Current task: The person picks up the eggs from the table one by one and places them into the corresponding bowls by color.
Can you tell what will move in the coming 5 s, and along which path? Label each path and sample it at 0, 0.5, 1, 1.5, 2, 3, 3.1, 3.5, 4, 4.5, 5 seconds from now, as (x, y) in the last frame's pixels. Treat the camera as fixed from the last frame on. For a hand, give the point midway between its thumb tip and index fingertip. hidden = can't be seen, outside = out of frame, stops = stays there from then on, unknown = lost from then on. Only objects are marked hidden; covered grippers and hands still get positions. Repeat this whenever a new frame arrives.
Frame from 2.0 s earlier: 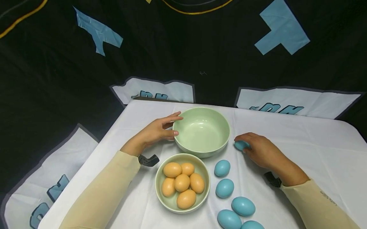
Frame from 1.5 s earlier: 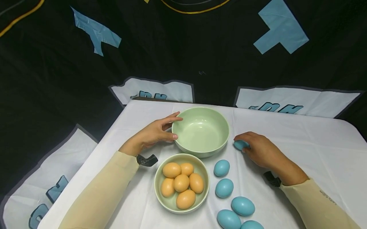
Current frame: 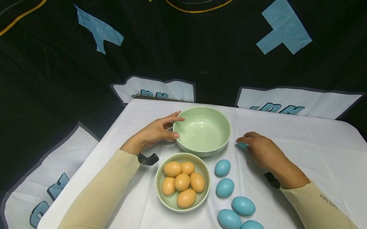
blue egg: (244, 145) (245, 140) (249, 125) (243, 119) (234, 116) (205, 114) (201, 115) (194, 116) (191, 118) (188, 122) (189, 126)
right hand: (237, 145) (239, 140) (241, 126) (236, 120) (227, 116) (198, 115) (195, 117) (188, 118) (185, 119) (181, 122) (183, 127)

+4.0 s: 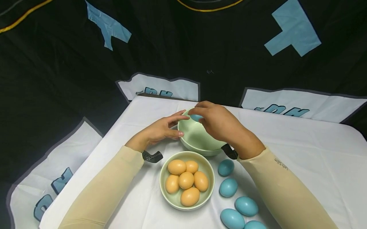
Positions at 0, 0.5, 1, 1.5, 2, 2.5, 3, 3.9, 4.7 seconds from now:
blue egg: (197, 117) (194, 121) (195, 124) (195, 128) (195, 131) (194, 134) (194, 136) (195, 139) (196, 139)
right hand: (191, 118) (187, 121) (188, 126) (189, 129) (188, 133) (188, 136) (187, 139) (187, 142) (188, 143)

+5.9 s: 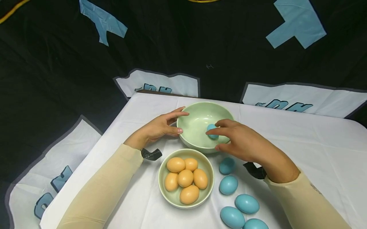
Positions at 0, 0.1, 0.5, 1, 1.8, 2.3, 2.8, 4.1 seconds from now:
blue egg: (227, 166) (227, 166) (227, 166) (227, 166) (227, 166) (226, 167) (228, 164) (240, 150)
right hand: (207, 140) (209, 141) (217, 143) (220, 156) (220, 163) (218, 168) (220, 164) (230, 152)

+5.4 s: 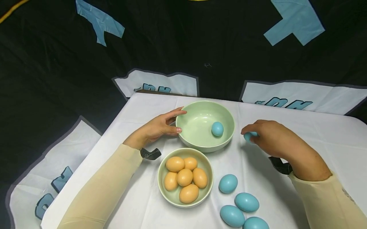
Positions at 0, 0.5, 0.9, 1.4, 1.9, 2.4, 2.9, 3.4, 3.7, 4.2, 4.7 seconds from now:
blue egg: (251, 136) (249, 133) (246, 131) (242, 129) (239, 127) (229, 124) (222, 122) (218, 125) (217, 123) (211, 126) (210, 130)
right hand: (241, 138) (239, 133) (236, 130) (231, 129) (229, 127) (221, 126) (213, 124) (211, 126) (209, 124) (203, 127) (202, 131)

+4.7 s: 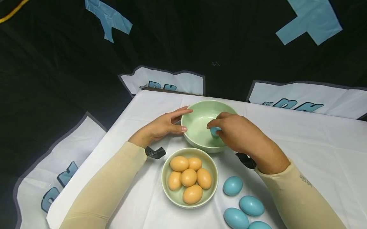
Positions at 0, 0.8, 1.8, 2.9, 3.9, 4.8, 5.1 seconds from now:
blue egg: (217, 131) (219, 135) (220, 140) (217, 139) (213, 139) stops
right hand: (208, 131) (211, 135) (211, 142) (206, 141) (222, 156) (224, 176) (223, 177)

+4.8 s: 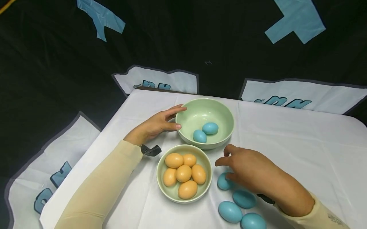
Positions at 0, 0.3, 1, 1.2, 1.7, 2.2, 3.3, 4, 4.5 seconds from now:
blue egg: (226, 181) (226, 181) (226, 181) (226, 182) (225, 182) (224, 180) (223, 180) (229, 169) (232, 161)
right hand: (217, 172) (217, 173) (219, 180) (219, 181) (217, 183) (215, 182) (214, 183) (221, 171) (224, 163)

